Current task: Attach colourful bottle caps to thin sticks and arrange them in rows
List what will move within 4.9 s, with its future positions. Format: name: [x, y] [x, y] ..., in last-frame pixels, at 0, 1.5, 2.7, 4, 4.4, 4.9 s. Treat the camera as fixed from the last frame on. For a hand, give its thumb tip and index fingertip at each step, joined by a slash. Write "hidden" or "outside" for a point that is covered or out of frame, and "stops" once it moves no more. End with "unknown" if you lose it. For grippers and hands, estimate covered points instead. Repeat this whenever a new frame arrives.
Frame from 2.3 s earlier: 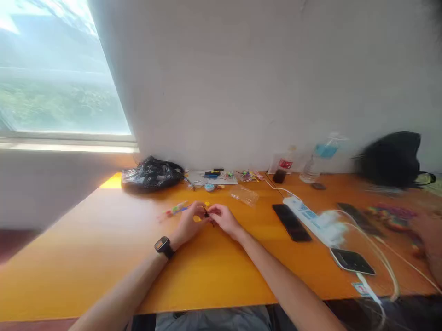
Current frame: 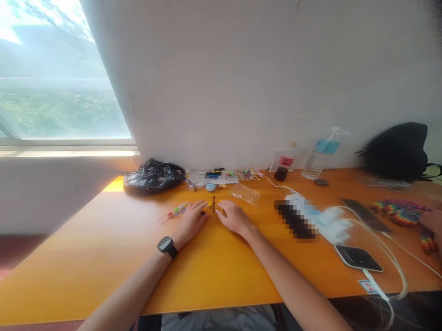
blue cap: hidden [209, 212] [206, 222] [202, 215] stops
empty clear plastic bag: [246, 195] [246, 195] [246, 195] [254, 193] [204, 181] hidden
left hand: [207, 213]/[210, 205] [208, 216]/[216, 210] [208, 224]/[207, 222] [183, 209]/[183, 199] [180, 210]/[181, 209] [179, 209]/[179, 206]
right hand: [218, 211]/[216, 211] [210, 210]/[209, 209] [217, 212]/[213, 205] [247, 203]/[248, 201] [206, 186]/[203, 180] [214, 211]/[210, 201]

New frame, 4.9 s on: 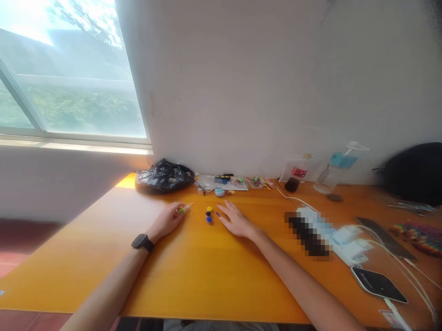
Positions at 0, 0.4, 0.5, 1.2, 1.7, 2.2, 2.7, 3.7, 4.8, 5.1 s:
green cap: hidden hidden hidden hidden [199, 205] [225, 212] [225, 215] hidden [216, 210] [216, 210]
green stick: hidden hidden hidden [181, 203] [205, 204] [227, 216] [228, 220] [228, 210] [226, 210] [232, 208]
left hand: [187, 211]/[187, 208] [186, 211]/[183, 213] [186, 210]/[182, 213] [176, 204]/[177, 207] [191, 208]/[193, 210] [227, 228]/[227, 221] [225, 221]/[225, 220] [225, 221]/[225, 222] [215, 213]/[218, 211] [201, 204]/[199, 201]
right hand: [221, 216]/[217, 206] [222, 221]/[223, 207] [222, 222]/[223, 208] [222, 224]/[221, 213] [221, 213]/[217, 213] [226, 209]/[227, 214] [224, 216]/[225, 216] [225, 216]/[227, 217] [227, 220]/[219, 214] [226, 221]/[223, 218]

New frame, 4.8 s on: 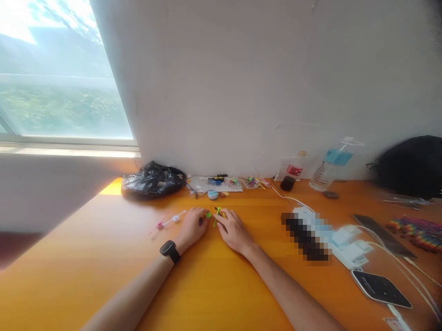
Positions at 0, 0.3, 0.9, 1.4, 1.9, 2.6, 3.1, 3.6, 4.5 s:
white cap: [176, 218] [183, 219] [200, 223] [215, 226] [215, 228] [210, 225] [207, 223] stops
white stick: [178, 216] [183, 213] [193, 207] [216, 227] [217, 229] [222, 214] [219, 216] hidden hidden
red cap: [160, 226] [160, 226] [160, 226] [160, 226] [160, 226] [160, 226] [160, 226] [178, 224] [213, 219]
red stick: [156, 232] [156, 232] [156, 232] [156, 232] [156, 232] [156, 232] [156, 232] [177, 226] [213, 217]
left hand: [209, 217]/[212, 215] [193, 208]/[192, 205] [194, 208]/[192, 211] [217, 232]/[224, 225] [216, 231]/[221, 228] [210, 224]/[214, 225] [209, 224]/[214, 216] [182, 211]/[178, 200] [215, 221]/[214, 227]
right hand: [221, 224]/[213, 218] [220, 225]/[217, 221] [220, 220]/[216, 220] [216, 219]/[214, 222] [214, 226]/[214, 227] [228, 214]/[223, 212] [224, 223]/[217, 219] [222, 224]/[218, 220] [213, 221]/[214, 223]

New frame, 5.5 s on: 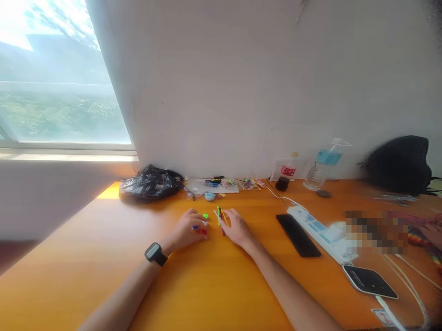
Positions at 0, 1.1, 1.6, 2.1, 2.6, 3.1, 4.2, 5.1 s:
green cap: [205, 216] hidden [200, 218] [190, 217] [192, 212] hidden [183, 212] hidden
green stick: [220, 216] [220, 216] [212, 215] [203, 212] hidden hidden [185, 212] hidden
white cap: [205, 222] [202, 223] hidden hidden hidden hidden [181, 217] hidden
clear bag of sticks and caps: hidden [230, 186] [230, 186] [230, 186] [230, 186] [230, 186] [229, 185] [204, 200]
left hand: [207, 235]/[206, 232] [204, 223]/[204, 226] [202, 222]/[206, 220] [191, 218]/[194, 217] [189, 206]/[192, 206] [183, 201]/[191, 202] [164, 201]/[171, 199] [203, 208]/[207, 207]
right hand: [222, 219]/[221, 216] [243, 210]/[247, 205] [215, 230]/[211, 215] [194, 234]/[198, 215] [195, 219]/[197, 209] [193, 203]/[186, 203] [226, 192]/[222, 191] [215, 200]/[222, 192]

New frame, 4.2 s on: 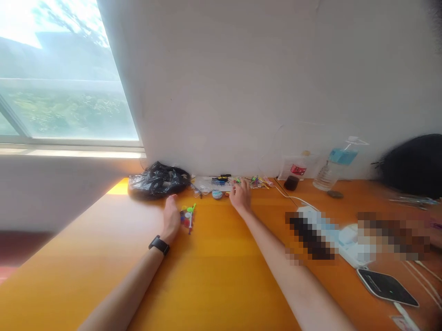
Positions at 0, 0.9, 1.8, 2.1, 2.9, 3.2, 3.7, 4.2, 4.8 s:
clear bag of sticks and caps: [236, 184] [213, 199] [214, 211] [213, 214] [216, 215] [217, 216] [213, 214] [216, 216] [213, 211]
yellow stick with cap: hidden [208, 200] hidden hidden [215, 211] hidden hidden hidden [211, 204]
left hand: [172, 199]/[178, 197] [212, 207]/[215, 206] [210, 196]/[205, 211] [206, 195]/[196, 212] [209, 200]/[200, 216] [210, 201]/[201, 217] [205, 199]/[200, 216] [208, 202]/[201, 219] [202, 196]/[193, 212]
right hand: [233, 191]/[229, 189] [224, 199]/[231, 191] [226, 219]/[226, 211] [229, 215]/[229, 208] [229, 211]/[234, 216] [233, 212]/[236, 215] [230, 216]/[232, 221] [231, 211]/[234, 221] [231, 211]/[231, 215]

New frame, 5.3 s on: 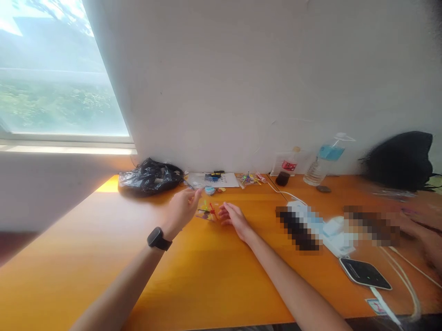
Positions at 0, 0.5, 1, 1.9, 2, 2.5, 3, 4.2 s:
clear bag of sticks and caps: [207, 205] [201, 183] [193, 181] stops
white cap: hidden [210, 191] [192, 214] [211, 218] [212, 219] hidden hidden [197, 207]
white stick: hidden [211, 198] [194, 216] [212, 217] [212, 218] [210, 217] [207, 215] [207, 213]
yellow stick with cap: [210, 201] [223, 206] stops
left hand: [201, 191]/[195, 207] [189, 162]/[189, 175] [188, 173]/[185, 178] [212, 219]/[212, 220] [211, 222]/[212, 223] [205, 230]/[207, 227] [198, 214]/[201, 217] [195, 209]/[199, 207]
right hand: [224, 202]/[221, 209] [218, 210]/[218, 203] [213, 221]/[211, 214] [211, 215]/[211, 215] [211, 217]/[212, 217] [208, 222]/[210, 221] [210, 225]/[205, 220] [229, 207]/[224, 210]

